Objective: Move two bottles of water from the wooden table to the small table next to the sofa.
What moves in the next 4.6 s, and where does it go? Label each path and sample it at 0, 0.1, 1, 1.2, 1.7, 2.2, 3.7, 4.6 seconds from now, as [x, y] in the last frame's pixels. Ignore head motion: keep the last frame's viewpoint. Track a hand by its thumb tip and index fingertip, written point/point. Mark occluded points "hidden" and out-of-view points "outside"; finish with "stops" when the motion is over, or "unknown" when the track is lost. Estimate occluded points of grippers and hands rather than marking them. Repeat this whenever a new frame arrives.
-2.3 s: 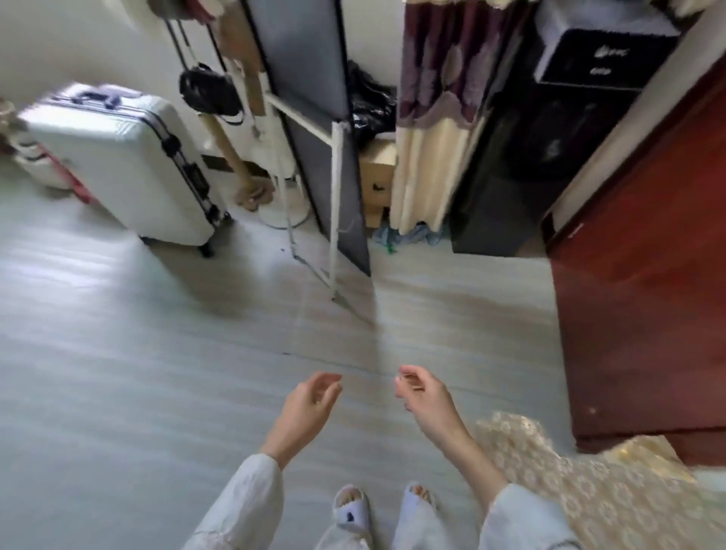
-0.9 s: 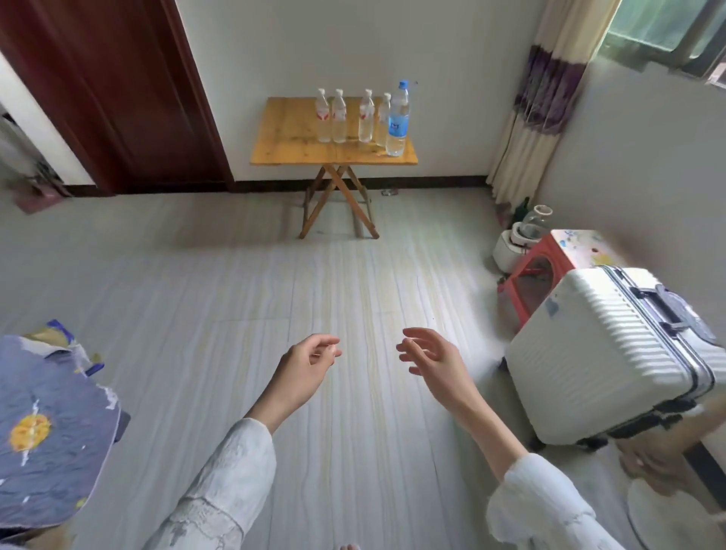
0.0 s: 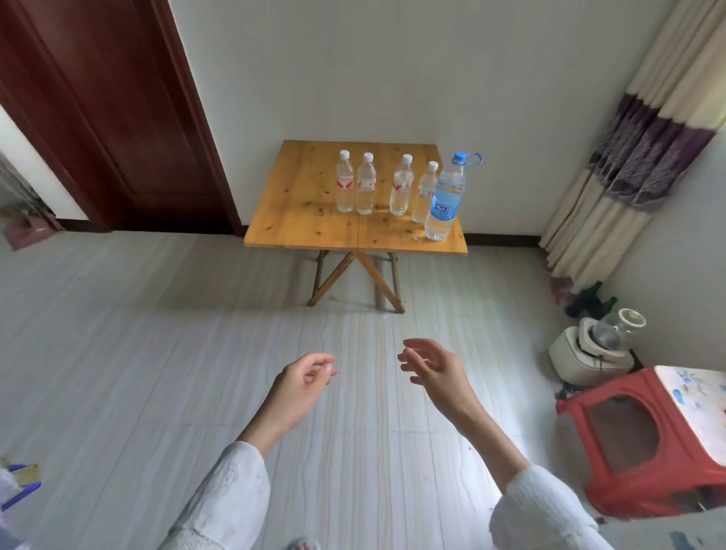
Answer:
small clear water bottle with white cap and red label: [345, 183] [345, 183] [345, 183] [345, 183] [345, 181] [349, 182] outside hidden
small clear water bottle with white cap and red label: [365, 185] [365, 185] [365, 185] [365, 185] [366, 182] [370, 183] outside hidden
left hand: [328, 366]/[337, 361] [328, 331]/[336, 327] [325, 179]/[329, 181] [334, 163]/[335, 165] [348, 162]/[340, 155] [352, 158]/[352, 156] outside unknown
right hand: [406, 348]/[400, 341] [397, 314]/[392, 309] [367, 172]/[368, 175] [369, 159]/[372, 162] [363, 162]/[371, 156] [370, 158]/[380, 161] outside unknown

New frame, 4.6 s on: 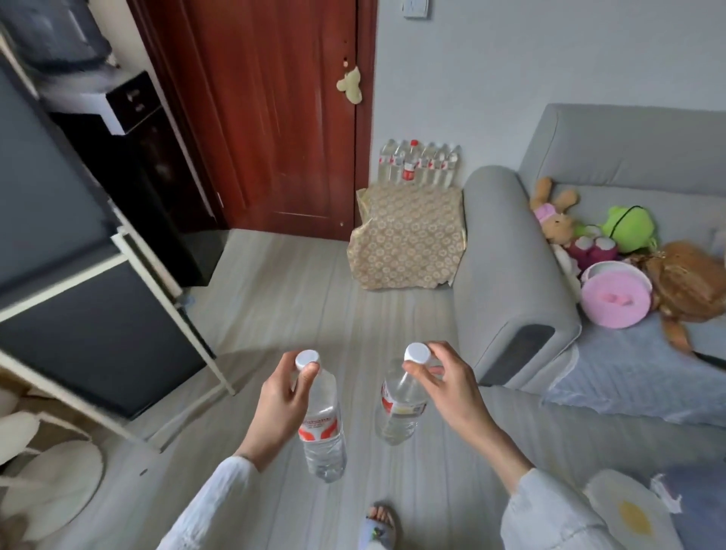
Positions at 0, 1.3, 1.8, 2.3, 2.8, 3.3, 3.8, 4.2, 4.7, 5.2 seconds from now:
small clear water bottle with white cap and red label: [320, 420] [379, 169] [384, 155] [387, 159] [388, 160] [387, 161] [387, 161] hidden hidden hidden
small clear water bottle with white cap and red label: [403, 397] [410, 173] [408, 157] [402, 162] [399, 162] [401, 163] [401, 163] hidden hidden hidden
left hand: [313, 362]/[316, 364] [383, 145]/[380, 145] [388, 139]/[385, 139] [389, 148]/[388, 147] [390, 150]/[390, 149] [387, 141]/[383, 139] [352, 160]/[349, 162] [321, 209]/[316, 207] [386, 430]/[372, 428] outside
right hand: [402, 364]/[411, 357] [408, 150]/[414, 149] [405, 142]/[410, 141] [401, 150]/[405, 150] [397, 150]/[401, 150] [401, 140]/[405, 140] [378, 142]/[377, 147] [320, 182]/[321, 188] [323, 369]/[330, 376] outside

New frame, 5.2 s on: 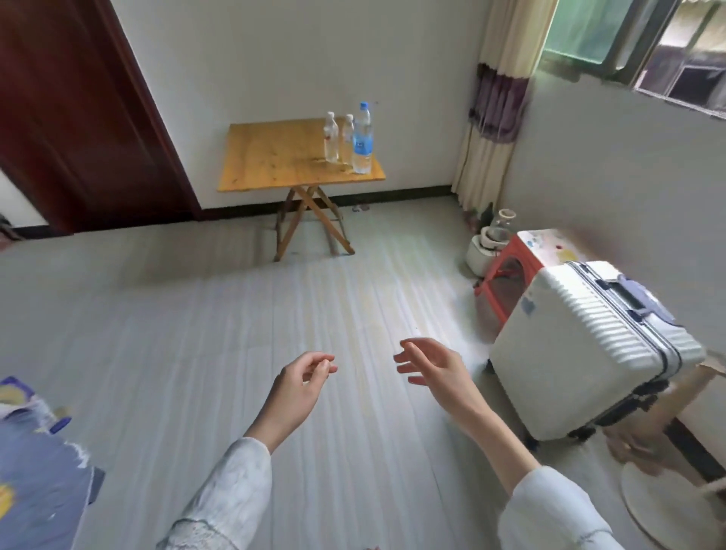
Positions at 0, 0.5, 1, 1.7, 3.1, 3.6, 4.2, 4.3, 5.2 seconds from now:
small clear water bottle with white cap and red label: [331, 138] [331, 138] [331, 138] [331, 138] [327, 118] [352, 129] [422, 208] [436, 224] outside
small clear water bottle with white cap and red label: [348, 139] [348, 139] [348, 139] [348, 139] [338, 129] [361, 139] [409, 224] [420, 245] outside
left hand: [325, 363]/[337, 360] [306, 235]/[313, 231] [301, 154]/[307, 152] [317, 116]/[320, 116] [334, 103]/[335, 105] [367, 123]/[369, 119] [440, 212]/[452, 213] [454, 232]/[467, 232] outside
right hand: [406, 344]/[397, 345] [359, 212]/[354, 216] [339, 140]/[336, 145] [342, 109]/[346, 109] [340, 120]/[347, 121] [366, 135]/[376, 133] [424, 225]/[434, 231] [435, 248]/[445, 256] outside

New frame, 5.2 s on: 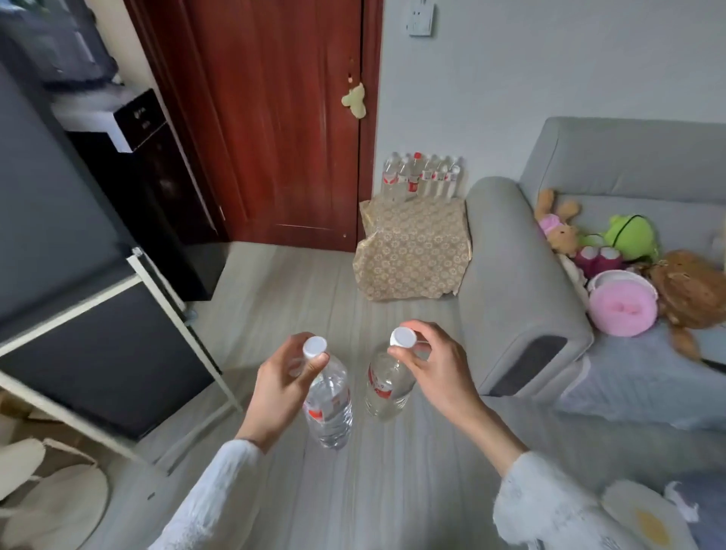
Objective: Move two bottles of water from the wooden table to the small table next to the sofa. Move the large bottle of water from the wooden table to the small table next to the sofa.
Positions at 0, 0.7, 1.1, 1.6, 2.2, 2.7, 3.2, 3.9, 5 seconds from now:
small clear water bottle with white cap and red label: [326, 396] [381, 167] [411, 137] [434, 112] [427, 125] [429, 129] [430, 122] [425, 136] hidden
small clear water bottle with white cap and red label: [391, 376] [412, 182] [436, 149] [451, 126] [438, 138] [436, 138] [437, 131] [434, 137] hidden
left hand: [329, 354]/[326, 345] [384, 179]/[382, 175] [409, 155]/[404, 154] [428, 143]/[424, 139] [425, 159]/[420, 157] [424, 163]/[417, 162] [422, 161]/[413, 160] [390, 233]/[386, 238] outside
right hand: [387, 349]/[398, 330] [418, 185]/[425, 180] [435, 158]/[440, 156] [446, 143]/[451, 141] [437, 158]/[440, 156] [432, 162]/[436, 160] [430, 154]/[434, 157] [387, 208]/[389, 210] outside

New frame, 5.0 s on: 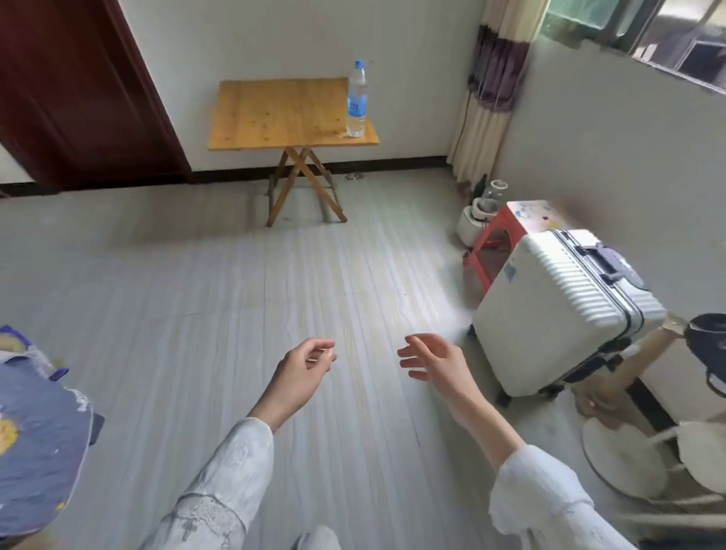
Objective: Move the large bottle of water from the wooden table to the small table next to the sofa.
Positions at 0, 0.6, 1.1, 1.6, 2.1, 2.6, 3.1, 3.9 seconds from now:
large water bottle with blue label, cap and handle: [357, 102] [357, 102] [357, 102] [357, 102] [357, 102] [363, 98] [366, 105] [398, 125]
left hand: [329, 352]/[337, 346] [300, 175]/[306, 176] [312, 120]/[316, 123] [323, 99]/[326, 101] [345, 89]/[343, 87] [361, 69]/[361, 81] [365, 78]/[365, 89] [401, 93]/[412, 108]
right hand: [409, 338]/[402, 340] [350, 164]/[347, 169] [352, 109]/[349, 112] [353, 90]/[357, 95] [353, 89]/[363, 84] [363, 88]/[371, 85] [368, 91]/[372, 88] [396, 101]/[408, 105]

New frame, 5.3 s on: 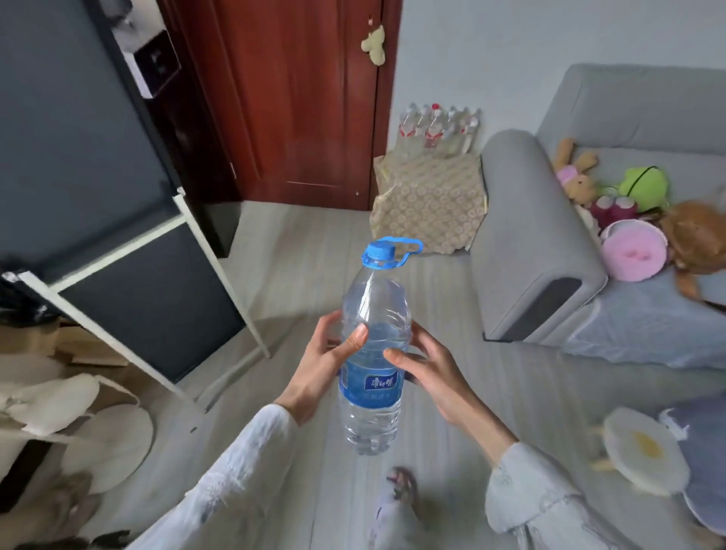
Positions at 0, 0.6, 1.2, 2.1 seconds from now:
large water bottle with blue label, cap and handle: [374, 352] [428, 172] [452, 113] [474, 116]
left hand: [367, 328]/[357, 310] [428, 143]/[419, 143] [455, 95]/[449, 87] [479, 107]/[472, 98]
right hand: [382, 353]/[384, 324] [436, 162]/[441, 144] [459, 105]/[462, 97] [481, 112]/[481, 102]

